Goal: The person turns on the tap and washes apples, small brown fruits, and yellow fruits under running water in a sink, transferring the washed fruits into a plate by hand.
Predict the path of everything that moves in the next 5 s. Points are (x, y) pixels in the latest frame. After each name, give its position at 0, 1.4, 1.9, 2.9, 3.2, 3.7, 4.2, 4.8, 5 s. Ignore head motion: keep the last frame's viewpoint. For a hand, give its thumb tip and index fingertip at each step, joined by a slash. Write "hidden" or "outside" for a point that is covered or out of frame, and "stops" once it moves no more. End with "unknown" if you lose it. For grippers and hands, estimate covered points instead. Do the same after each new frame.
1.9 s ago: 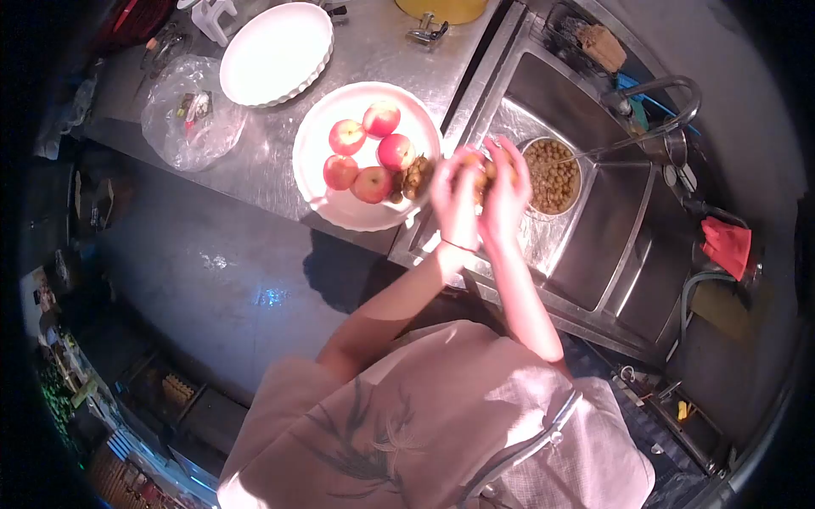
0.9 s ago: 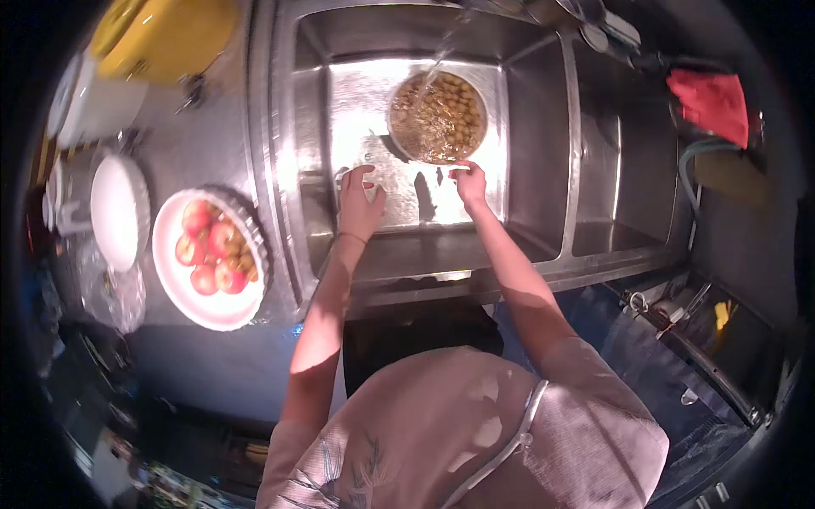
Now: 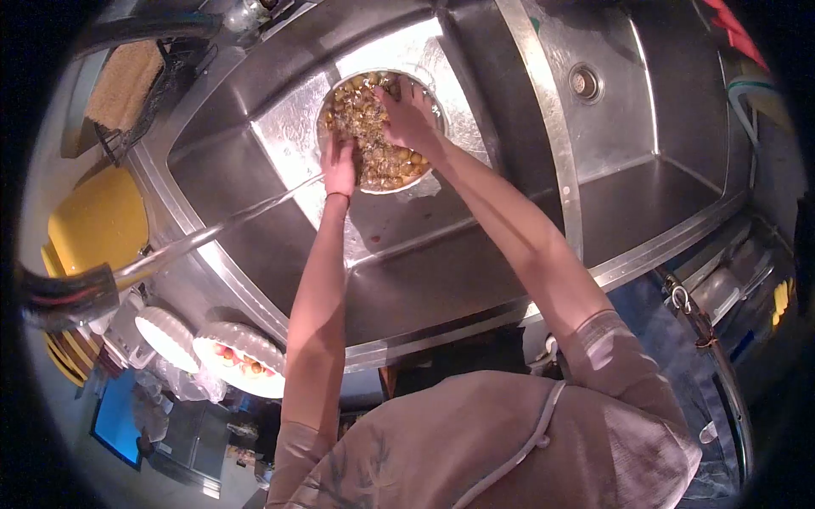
handful of small brown fruits: hidden hidden hidden (385, 140) (381, 152) (365, 156) (370, 150) (368, 151) (357, 154)
left hand: (349, 144)/(338, 132) (345, 136)/(341, 126) (337, 133)/(327, 122) (360, 135)/(368, 122) (384, 148)/(357, 132) (338, 152)/(334, 133) (341, 139)/(341, 126) (381, 150)/(358, 127) (380, 150)/(334, 135)
right hand: (390, 130)/(384, 89) (378, 111)/(377, 95) (363, 124)/(363, 100) (397, 118)/(383, 114) (398, 123)/(375, 122) (378, 133)/(357, 124) (383, 130)/(362, 122) (390, 130)/(361, 126) (385, 126)/(352, 124)

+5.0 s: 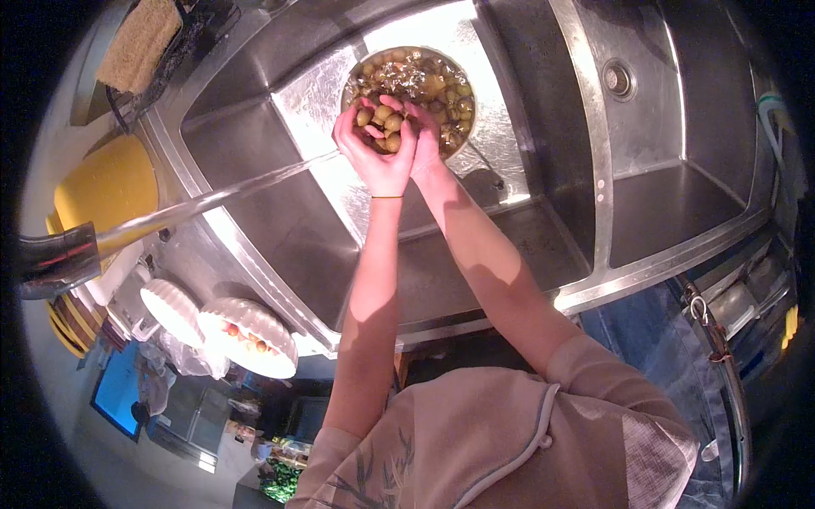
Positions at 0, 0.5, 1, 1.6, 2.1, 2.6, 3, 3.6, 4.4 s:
handful of small brown fruits: (385, 127) (386, 134) (361, 147) (304, 156) (370, 210) (332, 244) (229, 337) (239, 333) (239, 333)
left hand: (410, 125)/(361, 105) (375, 125)/(351, 106) (334, 140)/(331, 122) (303, 157)/(285, 153) (345, 346)/(288, 326) (304, 281)/(303, 273) (213, 375)/(207, 366) (227, 376)/(219, 360) (363, 164)/(359, 148)
right hand: (416, 101)/(381, 96) (405, 104)/(369, 104) (361, 126)/(345, 124) (312, 145)/(290, 145) (378, 261)/(306, 232) (312, 273)/(300, 269) (210, 356)/(205, 353) (244, 313)/(238, 308) (440, 143)/(439, 133)

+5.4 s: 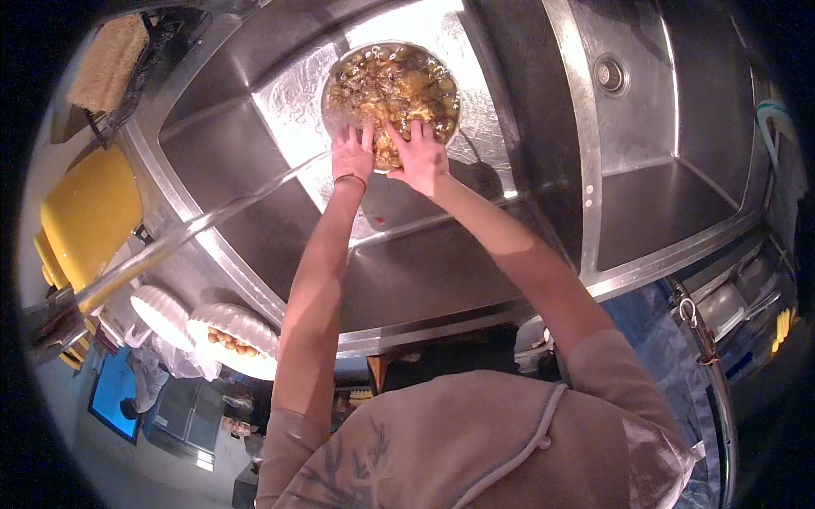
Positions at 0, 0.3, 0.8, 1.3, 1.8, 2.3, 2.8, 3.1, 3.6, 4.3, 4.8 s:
handful of small brown fruits: hidden hidden hidden (411, 131) (414, 120) (359, 119) (307, 163) (298, 168) (291, 120) (335, 257) (325, 290)
left hand: (364, 146)/(367, 119) (359, 143)/(365, 122) (377, 154)/(363, 132) (374, 156)/(368, 126) (358, 142)/(355, 133) (321, 124)/(325, 116) (258, 197)/(275, 159) (248, 210)/(256, 164) (212, 194)/(217, 172) (278, 302)/(284, 292) (270, 333)/(275, 328)
right hand: (392, 175)/(391, 124) (400, 170)/(392, 142) (391, 166)/(393, 135) (403, 146)/(401, 123) (436, 110)/(407, 103) (394, 99)/(372, 99) (320, 142)/(298, 149) (307, 157)/(283, 157) (229, 179)/(220, 165) (285, 332)/(280, 317) (282, 347)/(276, 335)

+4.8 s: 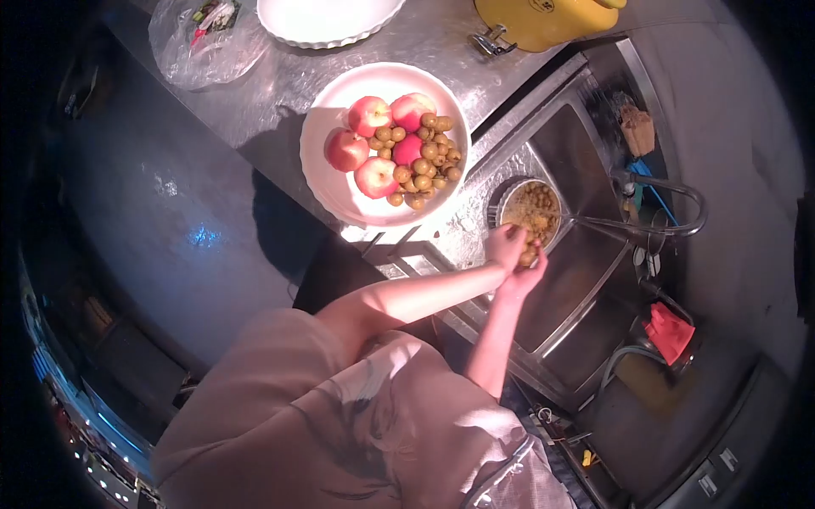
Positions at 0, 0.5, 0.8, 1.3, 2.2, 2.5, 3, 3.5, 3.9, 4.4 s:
handful of small brown fruits: (526, 248) (392, 183) (389, 184) (389, 184) hidden hidden hidden hidden hidden hidden
handful of small brown fruits: hidden hidden hidden hidden hidden hidden (521, 202) (525, 210) (532, 212) (547, 205)
left hand: (530, 229)/(531, 231) (371, 179)/(382, 160) (356, 178)/(357, 156) (526, 252)/(538, 237) (542, 195)/(538, 188) (546, 195)/(542, 189) (544, 195)/(544, 197) (553, 204)/(552, 206) (556, 208)/(558, 207) (581, 204)/(583, 201)
right hand: (544, 248)/(540, 238) (420, 176)/(396, 166) (460, 186)/(438, 162) (517, 248)/(517, 246) (544, 209)/(542, 206) (553, 213)/(553, 210) (554, 218)/(552, 210) (564, 225)/(558, 214) (566, 233)/(560, 217) (572, 223)/(573, 209)

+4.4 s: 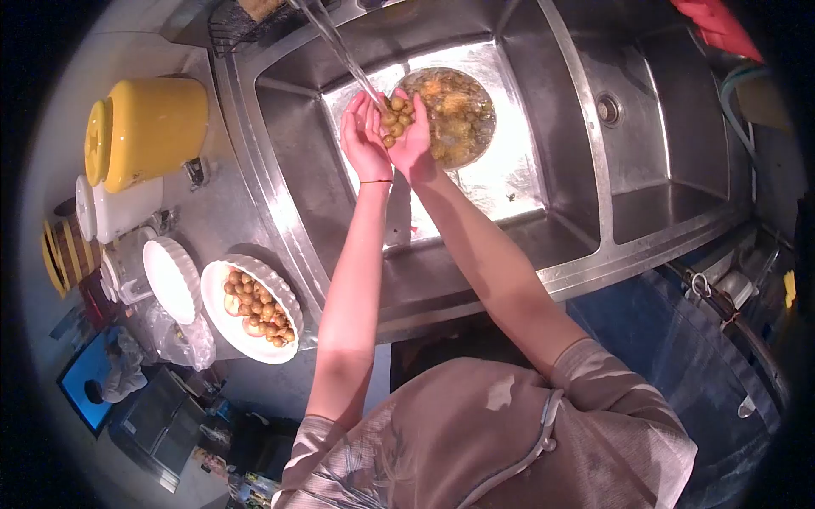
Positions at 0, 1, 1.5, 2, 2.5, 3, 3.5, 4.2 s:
handful of small brown fruits: (395, 118) (417, 131) (293, 261) (266, 310) (266, 310) hidden hidden hidden
left hand: (349, 114)/(361, 96) (363, 135)/(366, 131) (254, 296)/(251, 278) (237, 357)/(230, 337) (324, 231)/(307, 219) (431, 160)/(427, 145) (432, 152)/(424, 146) (437, 154)/(420, 148)
right hand: (418, 99)/(397, 91) (403, 120)/(389, 106) (244, 293)/(237, 280) (254, 284)/(244, 292) (456, 151)/(458, 151) (474, 154)/(467, 146) (452, 150)/(453, 140) (460, 149)/(462, 138)

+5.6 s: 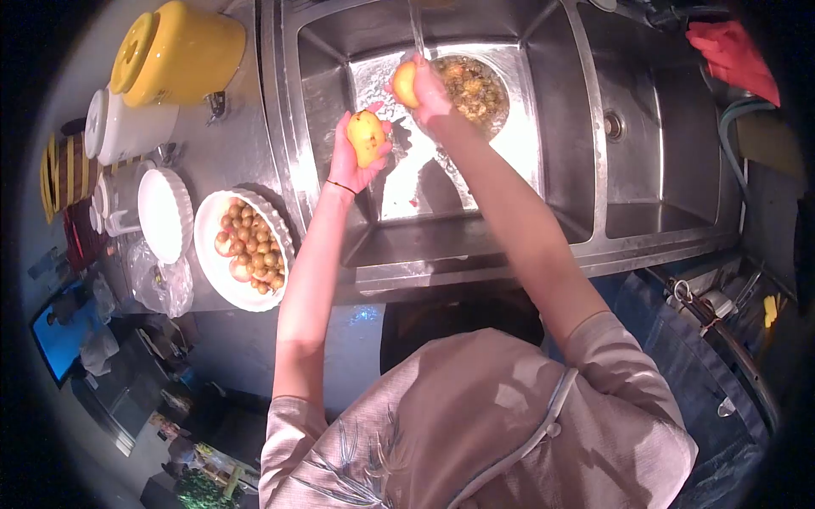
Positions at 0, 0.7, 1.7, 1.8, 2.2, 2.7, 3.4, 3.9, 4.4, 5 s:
yellow mango with dark spots: (365, 137) (400, 109) (399, 85) (398, 86) (408, 68) (423, 74) (365, 91) (353, 101) (315, 191) (208, 278)
yellow mango: (406, 84) (454, 104) (448, 81) (447, 82) (456, 78) (461, 71) (416, 90) (407, 83) (430, 96) (201, 257)
left hand: (351, 111)/(379, 106) (390, 77)/(420, 89) (393, 48)/(423, 81) (393, 48)/(421, 81) (423, 47)/(415, 42) (421, 62)/(425, 56) (388, 97)/(355, 72) (338, 109)/(338, 83) (326, 205)/(309, 170) (216, 279)/(194, 281)
right hand: (414, 55)/(402, 67) (425, 84)/(424, 92) (421, 54)/(423, 65) (419, 54)/(421, 65) (444, 45)/(439, 53) (466, 57)/(454, 57) (409, 54)/(403, 65) (411, 57)/(400, 59) (427, 100)/(424, 81) (208, 260)/(187, 256)

